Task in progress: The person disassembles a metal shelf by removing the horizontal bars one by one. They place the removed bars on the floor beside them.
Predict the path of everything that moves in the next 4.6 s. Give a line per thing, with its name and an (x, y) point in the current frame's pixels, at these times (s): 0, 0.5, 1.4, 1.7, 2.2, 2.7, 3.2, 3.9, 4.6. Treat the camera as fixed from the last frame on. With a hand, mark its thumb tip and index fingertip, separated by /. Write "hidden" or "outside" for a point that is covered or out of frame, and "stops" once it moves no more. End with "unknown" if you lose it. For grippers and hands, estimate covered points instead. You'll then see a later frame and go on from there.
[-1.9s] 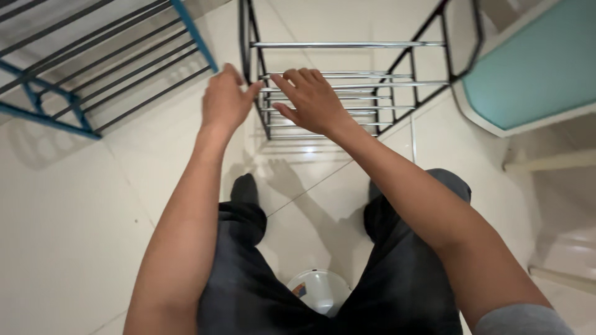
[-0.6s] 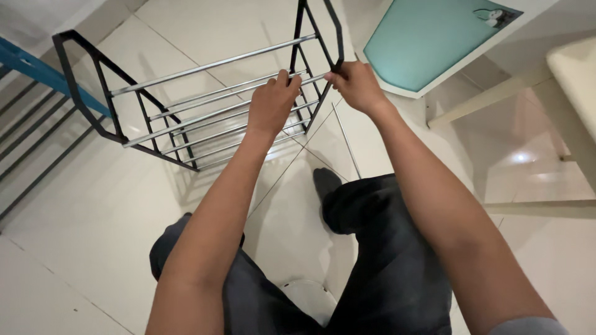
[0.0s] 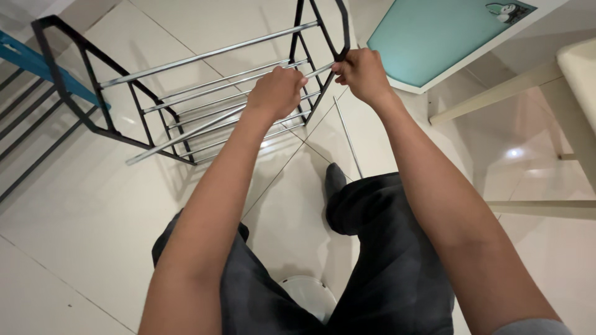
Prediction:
black-framed metal shoe rack: (219, 98) (215, 96) (206, 97) (203, 98) (214, 100) (223, 108) stops
silver metal bar: (231, 114) (220, 112) (212, 106) (211, 110) (228, 45) (300, 83) (366, 76) (355, 135) (355, 130)
left hand: (303, 81)/(297, 88) (287, 86)/(278, 81) (263, 84)/(255, 85) (261, 90)/(267, 85) (231, 47)/(229, 45) (294, 40)/(287, 43) (354, 55)/(347, 52) (322, 114)/(317, 113) (319, 117)/(313, 116)
right hand: (335, 63)/(337, 69) (328, 61)/(329, 65) (316, 54)/(315, 59) (318, 54)/(317, 61) (326, 51)/(325, 48) (322, 103)/(321, 100) (375, 118)/(374, 106) (362, 162)/(365, 156) (359, 165)/(362, 162)

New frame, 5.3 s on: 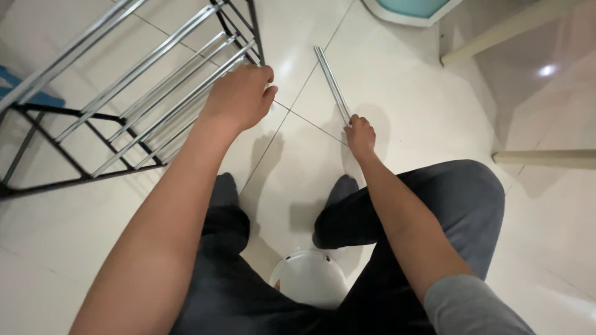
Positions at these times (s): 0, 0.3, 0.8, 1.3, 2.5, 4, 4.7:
black-framed metal shoe rack: (130, 93) (130, 93) (130, 93) (130, 93) (145, 97) (165, 93) (124, 140)
silver metal bar: (338, 100) (326, 114) stops
silver metal bar: (79, 48) (79, 48) (79, 48) (79, 48) (111, 70) (101, 83) (100, 100)
left hand: (272, 88)/(265, 85) (256, 80)/(251, 77) (11, 99)/(22, 98) (27, 129)/(38, 130) (38, 132)/(52, 127) (40, 128)/(45, 128) (23, 89)/(8, 78)
right hand: (345, 129)/(351, 124) (333, 128)/(339, 120) (309, 70)/(312, 56) (167, 102)/(156, 86) (57, 136)/(59, 130) (104, 92)/(89, 80) outside

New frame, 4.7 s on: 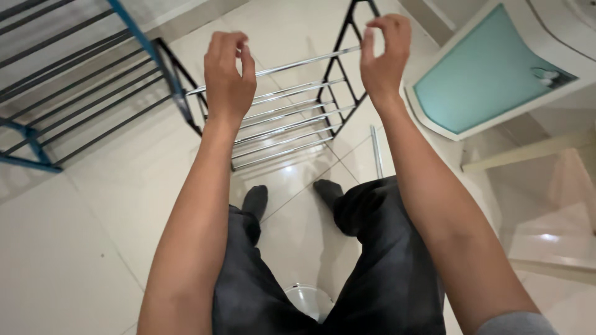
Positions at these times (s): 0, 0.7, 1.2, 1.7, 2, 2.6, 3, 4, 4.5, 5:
black-framed metal shoe rack: (275, 98) (267, 95) (266, 95) (267, 92) (273, 90) (274, 91) (275, 89) (276, 96) (286, 93) (286, 93)
silver metal bar: (277, 69) (276, 61) (274, 77) (276, 71) (276, 71) (281, 75) (278, 72) (279, 79) (362, 0) (347, 50)
left hand: (244, 49)/(245, 40) (321, 63)/(320, 46) (331, 65)/(328, 62) (339, 63)/(335, 62) (338, 62)/(335, 65) (342, 63)/(334, 61) (333, 68)/(335, 65) (317, 60)/(311, 65) (351, 23)/(344, 21) (340, 24)/(336, 21)
right hand: (369, 31)/(372, 25) (391, 55)/(382, 57) (366, 50)/(353, 68) (366, 58)/(357, 65) (371, 51)/(361, 63) (372, 52)/(361, 62) (372, 52)/(362, 64) (373, 51)/(364, 63) (407, 50)/(400, 55) (411, 83)/(408, 79)

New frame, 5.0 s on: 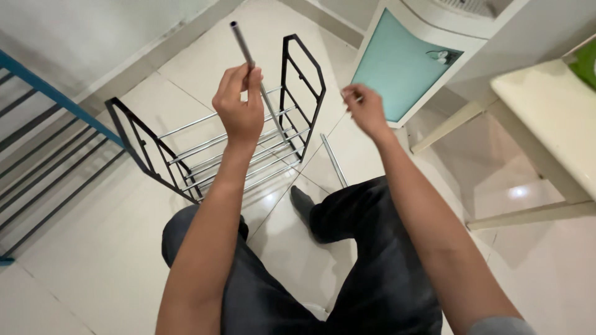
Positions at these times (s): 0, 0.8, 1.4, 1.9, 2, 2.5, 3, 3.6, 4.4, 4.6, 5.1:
black-framed metal shoe rack: (233, 140) (233, 140) (233, 140) (233, 140) (233, 140) (233, 140) (233, 140) (240, 138) (230, 115) (229, 129) (214, 148)
silver metal bar: (264, 93) (303, 123) (344, 153) (344, 148) (343, 149) (326, 155) stops
silver metal bar: (250, 158) (250, 158) (250, 158) (250, 158) (250, 158) (250, 158) (250, 158) (250, 158) (235, 127) (236, 134) (209, 144)
left hand: (257, 68)/(253, 65) (277, 102)/(280, 102) (300, 175)/(294, 174) (283, 194)/(278, 192) (281, 197)/(277, 195) (277, 189)/(271, 184) (206, 199)/(199, 194) (189, 182)/(185, 177) (168, 148)/(164, 144) (160, 148)/(161, 145) (138, 169)/(140, 163)
right hand: (346, 95)/(343, 91) (333, 171)/(333, 160) (351, 198)/(350, 193) (349, 193)/(352, 189) (352, 194)/(352, 189) (341, 187)/(344, 184) (289, 152)/(288, 142) (242, 166)/(233, 151) (172, 148)/(176, 148) (172, 146)/(181, 151) (150, 161)/(157, 160)

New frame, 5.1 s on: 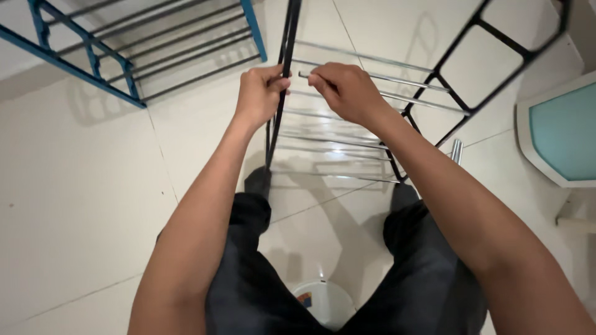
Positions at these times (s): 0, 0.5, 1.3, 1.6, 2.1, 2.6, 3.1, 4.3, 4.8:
black-framed metal shoe rack: (372, 98) (369, 104) (352, 91) (348, 87) (339, 94) (333, 105) (344, 108) (346, 119) (346, 121)
silver metal bar: (384, 94) (374, 112) (345, 119) stops
left hand: (285, 81)/(289, 76) (286, 73)/(292, 60) (259, 77)/(262, 66) (254, 82)/(255, 72) (251, 91)/(253, 80) (257, 93)/(255, 90) (257, 94)/(246, 100) (254, 104)/(240, 99) (259, 97)/(253, 92)
right hand: (309, 80)/(313, 82) (318, 87)/(322, 90) (440, 65)/(440, 61) (522, 66)/(527, 61) (430, 109)/(436, 99) (428, 129)/(435, 122) (431, 135)/(436, 129) (417, 146)/(424, 142) (423, 142)/(429, 140)

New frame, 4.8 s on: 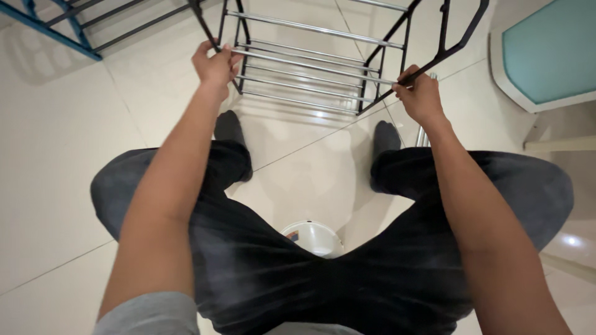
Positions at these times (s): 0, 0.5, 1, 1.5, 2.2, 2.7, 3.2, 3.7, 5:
black-framed metal shoe rack: (312, 51) (312, 51) (311, 52) (301, 46) (302, 45) (318, 34) (324, 59) stops
silver metal bar: (312, 67) (312, 67) (312, 67) (295, 60) (290, 69) (337, 51) (399, 51) (485, 87) (448, 116)
left hand: (227, 44)/(220, 40) (216, 45)/(215, 47) (220, 59)/(211, 54) (346, 84)/(354, 70) (347, 84)/(349, 81) (355, 39)/(349, 39) (401, 4)/outside (444, 89)/(441, 73) (380, 174)/(379, 170)
right hand: (395, 87)/(401, 84) (399, 86)/(400, 76) (393, 81)/(402, 61) (388, 77)/(396, 62) (389, 75)/(395, 70) (407, 67)/(430, 41) (370, 127)/(373, 120) (410, 138)/(416, 128) (421, 163)/(423, 164)

